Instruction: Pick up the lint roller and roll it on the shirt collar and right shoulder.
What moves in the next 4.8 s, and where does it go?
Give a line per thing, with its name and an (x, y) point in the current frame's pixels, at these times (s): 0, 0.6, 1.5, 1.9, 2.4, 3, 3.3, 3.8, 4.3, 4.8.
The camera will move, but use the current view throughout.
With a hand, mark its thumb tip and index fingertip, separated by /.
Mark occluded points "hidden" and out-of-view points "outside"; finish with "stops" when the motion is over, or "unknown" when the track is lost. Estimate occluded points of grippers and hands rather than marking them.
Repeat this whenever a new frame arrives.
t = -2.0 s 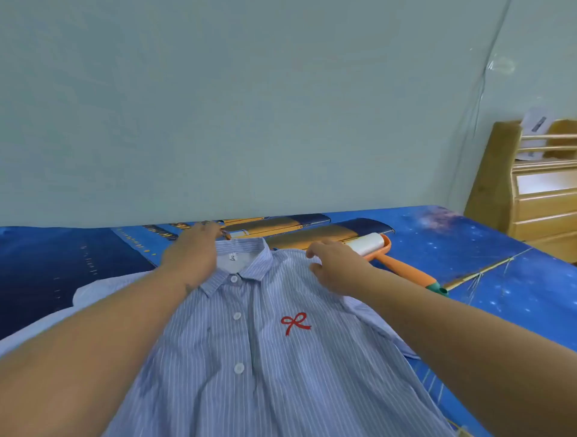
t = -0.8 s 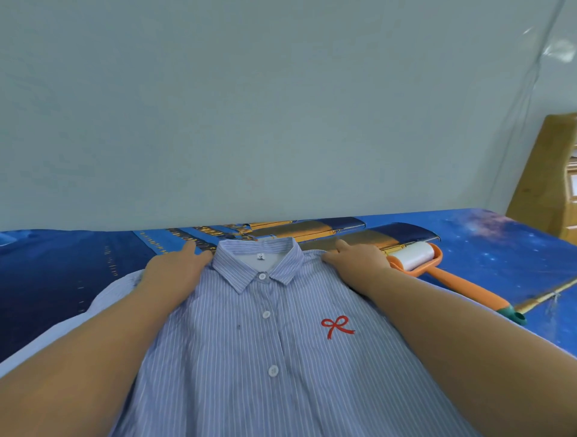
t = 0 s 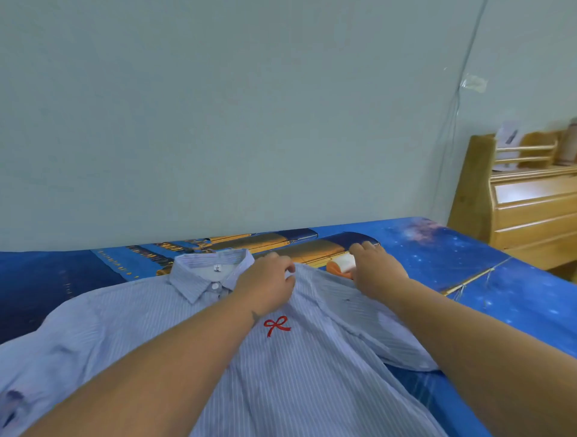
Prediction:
orange lint roller: (343, 266) (360, 265) (277, 273) (277, 281) (322, 288) (274, 260) (311, 249) (390, 268) (399, 275) (452, 271)
blue striped shirt with red bow: (236, 378) (257, 382) (221, 372) (221, 372) (221, 372) (221, 372) (221, 372) (221, 372) (257, 419) (221, 358)
left hand: (292, 271)/(294, 268) (319, 277)/(322, 282) (242, 287)/(244, 271) (240, 287)/(249, 277) (235, 289)/(249, 286) (227, 301)/(235, 296) (241, 293)/(247, 292) (354, 306)/(353, 307) (378, 348)/(372, 348) (418, 315)/(407, 325)
right hand: (352, 265)/(354, 254) (377, 280)/(375, 278) (302, 269)/(296, 267) (307, 277)/(298, 281) (341, 282)/(338, 284) (305, 249)/(292, 250) (328, 247)/(341, 259) (405, 313)/(405, 302) (413, 306)/(407, 301) (460, 293)/(458, 287)

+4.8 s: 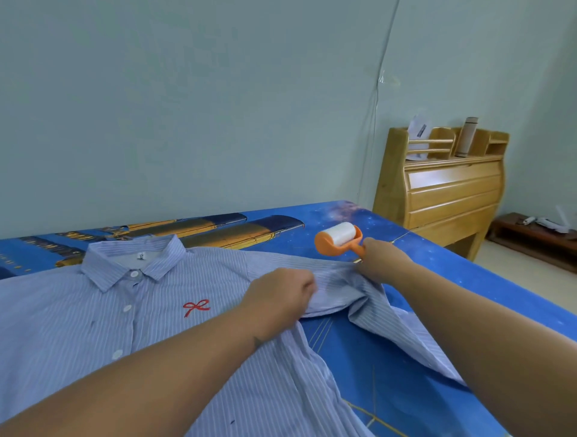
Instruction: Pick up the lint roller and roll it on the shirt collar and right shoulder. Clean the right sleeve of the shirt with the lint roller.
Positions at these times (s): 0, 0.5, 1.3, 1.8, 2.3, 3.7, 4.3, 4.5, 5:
orange lint roller: (343, 241) (261, 264) (308, 283) (347, 288) (350, 233) (410, 271) (455, 259) (414, 260) (371, 296)
blue striped shirt with red bow: (126, 342) (156, 367) (156, 367) (156, 367) (170, 373) (163, 349) (170, 346) stops
left hand: (315, 281)/(307, 291) (216, 278)/(232, 268) (215, 279)/(227, 269) (215, 282)/(229, 268) (221, 284)/(230, 274) (426, 352)/(425, 342) (383, 310)/(383, 297) (341, 281)/(343, 284) (328, 301)/(338, 281)
right hand: (360, 262)/(359, 257) (277, 257)/(281, 263) (318, 277)/(328, 277) (356, 279)/(366, 277) (359, 247)/(372, 256) (444, 321)/(427, 296) (501, 282)/(480, 258) (431, 281)/(436, 272) (388, 291)/(387, 289)

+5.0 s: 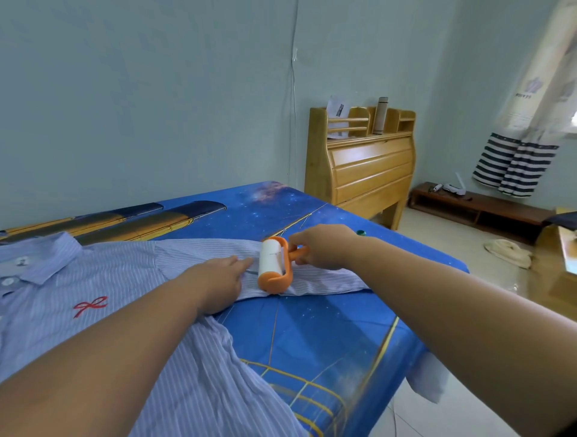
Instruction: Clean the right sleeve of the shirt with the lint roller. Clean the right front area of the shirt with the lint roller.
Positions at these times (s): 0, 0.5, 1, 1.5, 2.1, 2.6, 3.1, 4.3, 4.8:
orange lint roller: (279, 263) (342, 267) (410, 269) (437, 263) (300, 216) (172, 255) (126, 269) (118, 267) (169, 245)
left hand: (239, 275)/(250, 255) (241, 279)/(260, 260) (241, 280)/(258, 258) (241, 282)/(257, 259) (185, 253)/(198, 243) (93, 274)/(107, 273) (60, 273)/(77, 261) (49, 270)/(63, 271) (19, 287)/(36, 265)
right hand: (293, 256)/(293, 255) (357, 264)/(353, 258) (426, 263)/(421, 259) (453, 244)/(445, 246) (312, 212)/(309, 207) (192, 248)/(195, 241) (152, 259)/(151, 260) (151, 263)/(144, 261) (185, 240)/(191, 237)

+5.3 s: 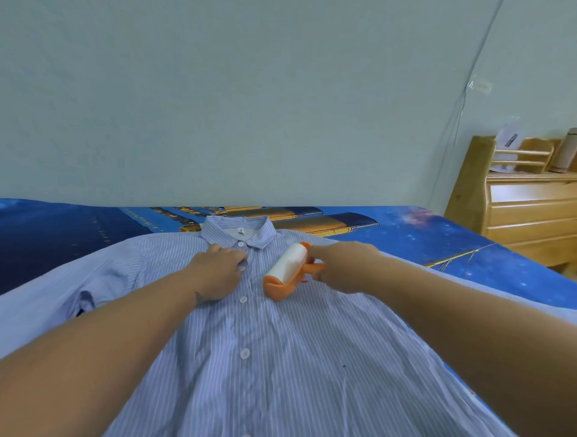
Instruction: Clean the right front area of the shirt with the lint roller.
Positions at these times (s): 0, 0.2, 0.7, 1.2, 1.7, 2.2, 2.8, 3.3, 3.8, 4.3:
orange lint roller: (291, 270) (272, 267) (303, 277) (380, 305) (412, 285) (309, 319) (308, 323) (394, 345) (488, 370) (398, 360)
left hand: (238, 262)/(244, 260) (238, 267)/(249, 267) (240, 267)/(247, 262) (235, 270)/(247, 266) (250, 283)/(259, 282) (253, 322)/(256, 304) (248, 325)/(255, 301) (246, 324)/(253, 300) (246, 323)/(254, 303) (249, 350)/(255, 350)
right hand: (312, 266)/(307, 261) (293, 266)/(291, 262) (324, 280)/(321, 277) (407, 314)/(403, 307) (448, 286)/(432, 277) (340, 317)/(321, 303) (341, 326)/(323, 311) (437, 350)/(416, 336) (537, 364)/(512, 355) (444, 351)/(423, 346)

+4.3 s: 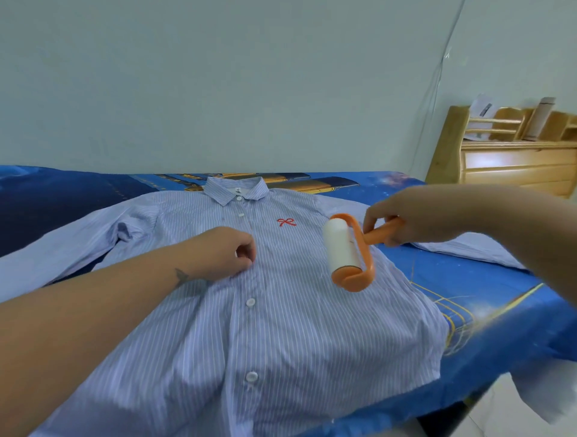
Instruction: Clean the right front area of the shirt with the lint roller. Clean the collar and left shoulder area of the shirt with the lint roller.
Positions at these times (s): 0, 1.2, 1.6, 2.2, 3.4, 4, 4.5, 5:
orange lint roller: (352, 250) (371, 281) (423, 284) (384, 289) (373, 311) (358, 261) (346, 223) (256, 213)
left hand: (249, 259)/(254, 260) (248, 267)/(253, 260) (250, 265)/(256, 260) (261, 282)/(260, 279) (267, 310)/(269, 302) (272, 309)/(275, 304) (250, 253)/(254, 258) (210, 218)/(215, 214)
right hand: (382, 241)/(368, 238) (405, 277)/(386, 269) (455, 286)/(439, 274) (413, 300)/(389, 282) (407, 311)/(384, 299) unknown

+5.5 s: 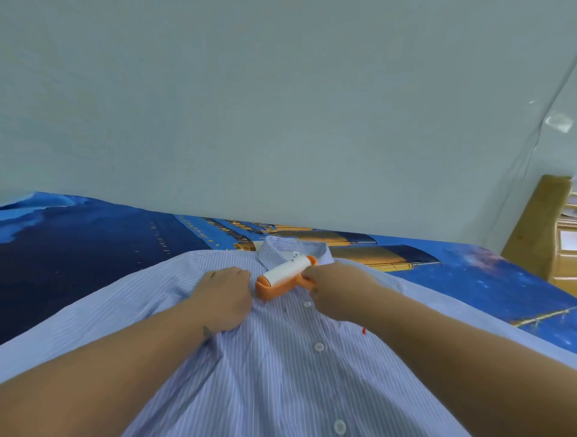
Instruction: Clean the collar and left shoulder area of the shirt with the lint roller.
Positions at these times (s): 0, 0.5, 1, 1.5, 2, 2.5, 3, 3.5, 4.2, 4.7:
orange lint roller: (287, 277) (263, 263) (251, 252) (273, 268) (293, 285) (307, 250) (244, 288) (223, 270) (224, 271) (262, 266)
blue striped shirt with red bow: (319, 350) (319, 350) (319, 350) (319, 350) (319, 350) (319, 350) (323, 347) (318, 349) (313, 350) (305, 352)
left hand: (248, 285)/(248, 283) (248, 292)/(230, 267) (249, 291)/(229, 265) (249, 292)/(229, 266) (248, 293)/(228, 266) (231, 281)/(228, 268) (151, 269)/(153, 273) (149, 260)/(150, 263) (177, 276)/(198, 264) (174, 276)/(194, 273)
right hand: (314, 287)/(307, 284) (289, 267)/(286, 267) (276, 257)/(279, 261) (298, 276)/(294, 279) (311, 278)/(318, 288) (338, 256)/(324, 256) (279, 296)/(260, 284) (250, 280)/(237, 269) (251, 287)/(239, 266) (307, 272)/(283, 264)

